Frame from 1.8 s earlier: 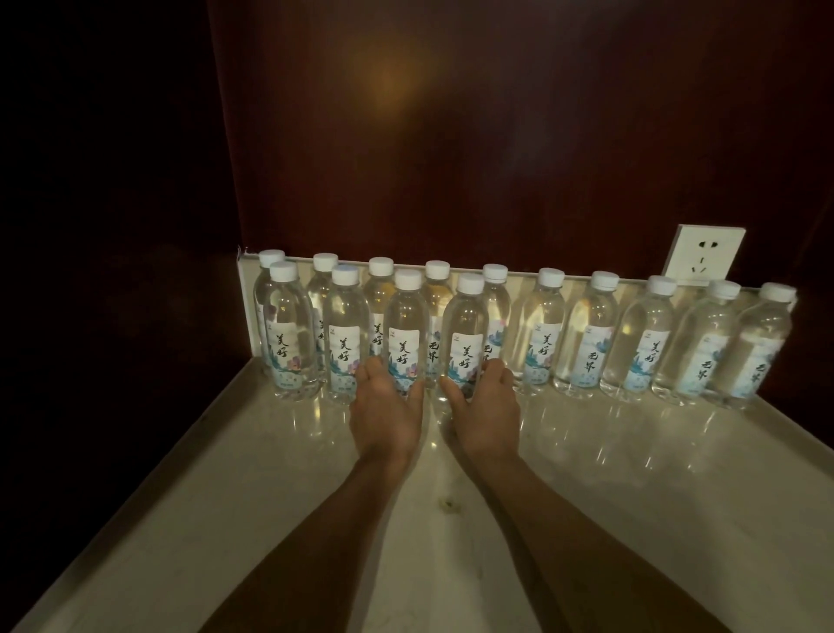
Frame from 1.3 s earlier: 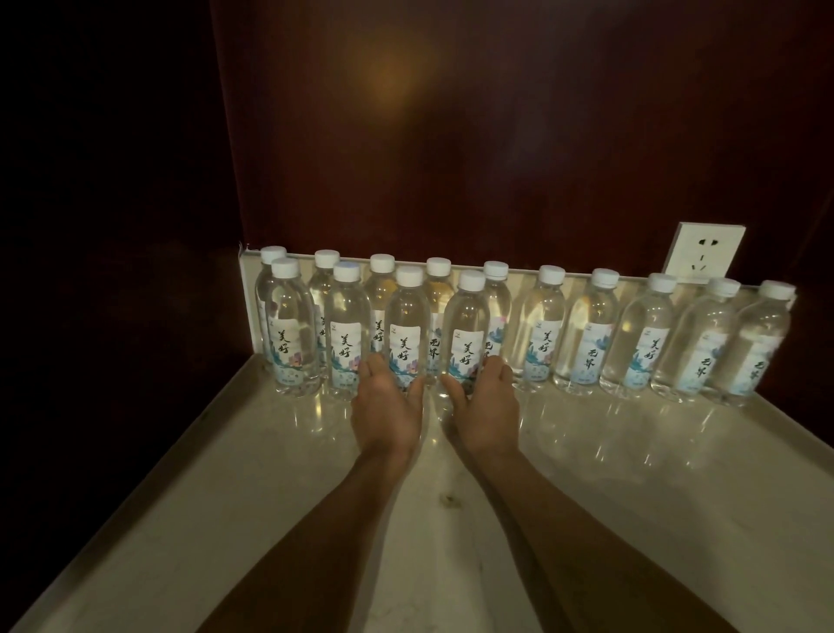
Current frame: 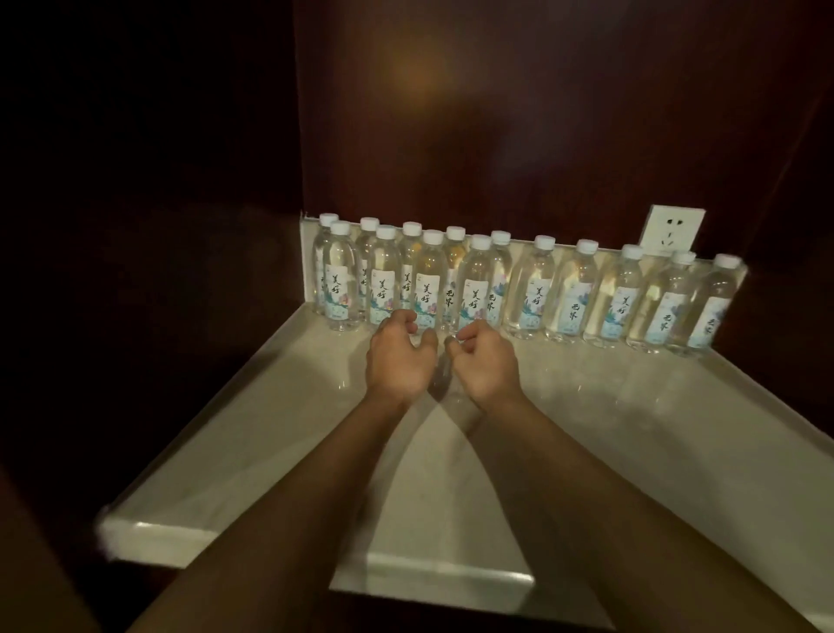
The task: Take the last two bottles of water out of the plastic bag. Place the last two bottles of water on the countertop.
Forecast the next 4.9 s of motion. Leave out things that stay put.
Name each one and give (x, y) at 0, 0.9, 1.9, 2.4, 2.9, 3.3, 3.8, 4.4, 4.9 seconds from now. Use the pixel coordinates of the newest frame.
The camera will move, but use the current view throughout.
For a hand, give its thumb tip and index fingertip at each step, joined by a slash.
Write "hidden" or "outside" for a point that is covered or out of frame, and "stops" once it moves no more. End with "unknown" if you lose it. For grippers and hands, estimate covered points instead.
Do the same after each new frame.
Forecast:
left hand: (428, 327)/(414, 314) outside outside outside outside outside outside outside outside
right hand: (448, 338)/(455, 338) outside outside outside outside outside outside outside outside

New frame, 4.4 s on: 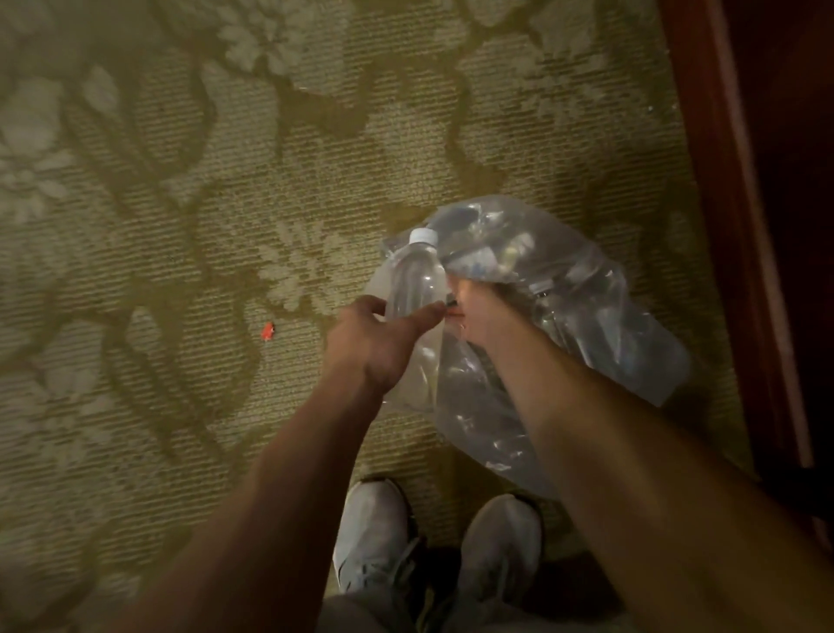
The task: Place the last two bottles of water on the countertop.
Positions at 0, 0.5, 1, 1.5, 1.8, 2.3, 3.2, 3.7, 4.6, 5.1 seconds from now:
clear water bottle with white cap: (417, 313) (430, 350) hidden hidden hidden hidden hidden hidden hidden hidden
clear water bottle with white cap: hidden (517, 324) outside hidden hidden hidden hidden hidden hidden hidden
left hand: (446, 300)/(401, 308) (460, 329)/(409, 333) outside/(648, 482) unknown
right hand: (438, 276)/(436, 287) (487, 310)/(490, 320) outside/(691, 475) unknown

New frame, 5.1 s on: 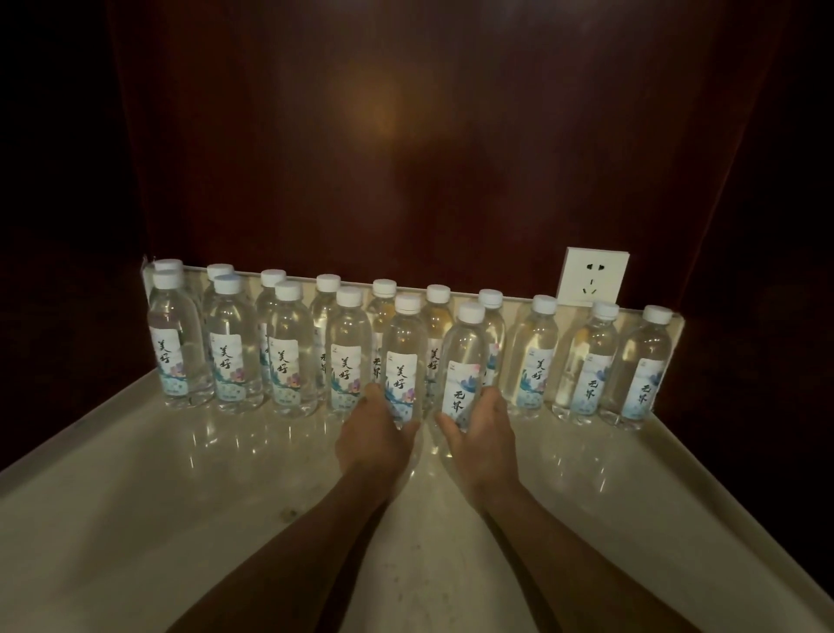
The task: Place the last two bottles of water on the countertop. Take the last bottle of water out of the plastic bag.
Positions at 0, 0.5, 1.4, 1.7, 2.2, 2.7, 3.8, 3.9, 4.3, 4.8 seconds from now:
left hand: (422, 416)/(388, 397) (418, 411)/(384, 393) (417, 410)/(382, 387) (418, 408)/(384, 386) (418, 408)/(384, 389) (411, 409)/(381, 398) outside unknown
right hand: (440, 410)/(469, 402) (441, 405)/(468, 391) (440, 406)/(469, 388) (440, 404)/(468, 392) (442, 408)/(470, 402) (449, 417)/(476, 402) outside outside unknown

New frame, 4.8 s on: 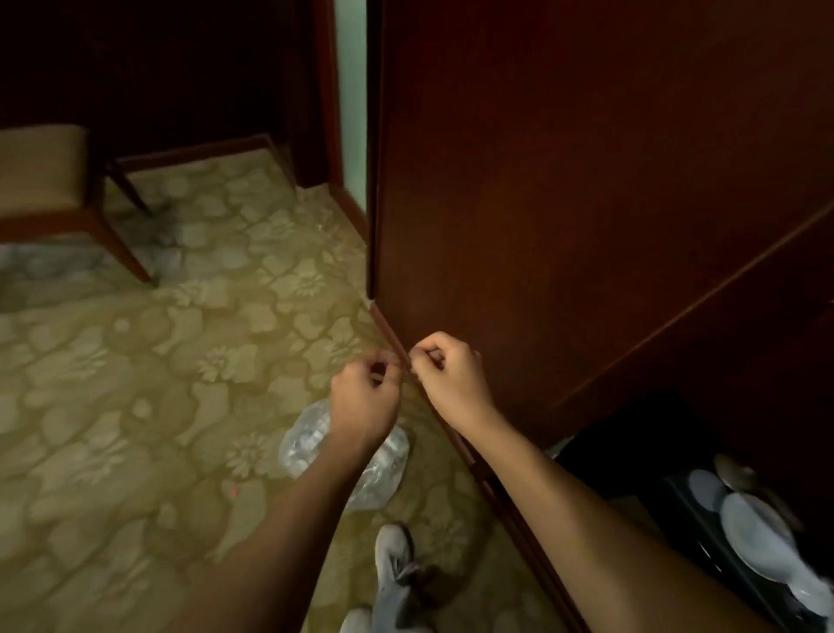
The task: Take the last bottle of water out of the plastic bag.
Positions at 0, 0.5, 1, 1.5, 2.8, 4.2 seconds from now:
clear water bottle with white cap: hidden (363, 438) (363, 438) (367, 437) (332, 472) (309, 374)
clear water bottle with white cap: hidden hidden (390, 435) (390, 435) (381, 429) (350, 381)
left hand: (393, 360)/(401, 364) (333, 434)/(341, 437) (332, 463)/(334, 461) (339, 450)/(338, 447) (341, 470)/(337, 478) (320, 393)/(322, 385)
right hand: (414, 352)/(411, 360) (366, 416)/(366, 423) (348, 459)/(351, 457) (361, 462)/(380, 440) (361, 435)/(376, 420) (324, 380)/(344, 368)

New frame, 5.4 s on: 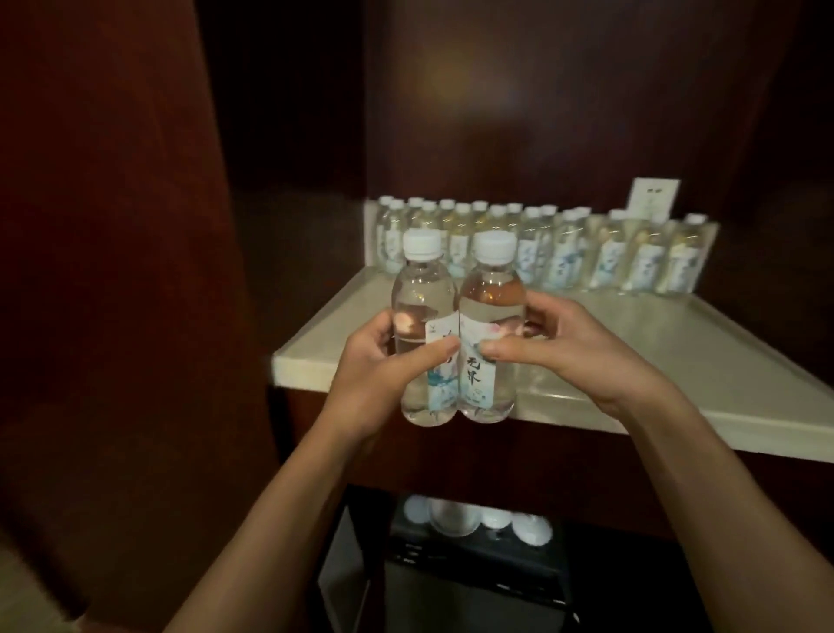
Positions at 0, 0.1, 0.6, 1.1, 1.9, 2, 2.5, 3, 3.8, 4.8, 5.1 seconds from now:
clear water bottle with white cap: (425, 328) (472, 310) (572, 279) (612, 271) (602, 264) (601, 263) (600, 258) stops
clear water bottle with white cap: (491, 328) (531, 317) (611, 292) (644, 284) (631, 276) (629, 274) (624, 269) stops
left hand: (448, 352)/(436, 323) (490, 336)/(481, 305) (594, 287)/(578, 273) (630, 278)/(616, 260) (607, 304)/(586, 289) (604, 303)/(583, 289) (608, 289)/(580, 284) (604, 287)/(576, 278) (604, 288)/(581, 281) (602, 288)/(580, 280) (600, 287)/(575, 276)
right hand: (484, 351)/(474, 303) (529, 338)/(518, 296) (609, 296)/(621, 278) (632, 279)/(650, 262) (616, 303)/(633, 289) (616, 301)/(636, 289) (609, 290)/(630, 283) (615, 289)/(631, 282) (621, 287)/(635, 282) stops

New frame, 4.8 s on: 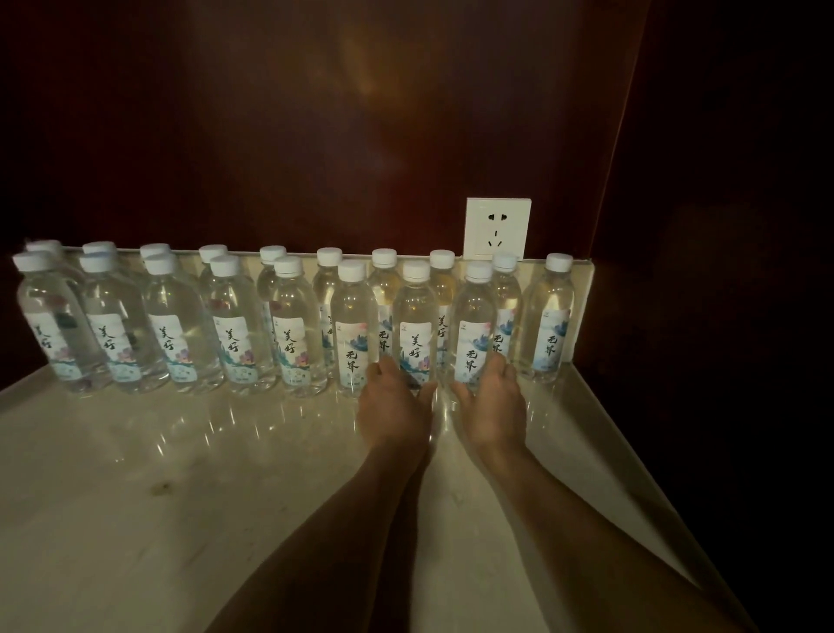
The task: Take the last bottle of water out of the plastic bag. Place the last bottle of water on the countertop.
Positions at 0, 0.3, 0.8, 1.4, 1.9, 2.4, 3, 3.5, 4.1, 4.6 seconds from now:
left hand: (432, 380)/(399, 368) (429, 379)/(393, 360) (430, 379)/(401, 365) (428, 378)/(401, 366) (430, 381)/(408, 377) (335, 378)/(331, 364) unknown
right hand: (454, 380)/(484, 358) (458, 381)/(486, 356) (458, 381)/(486, 356) (460, 381)/(488, 355) (452, 385)/(489, 365) (389, 382)/(428, 357) unknown

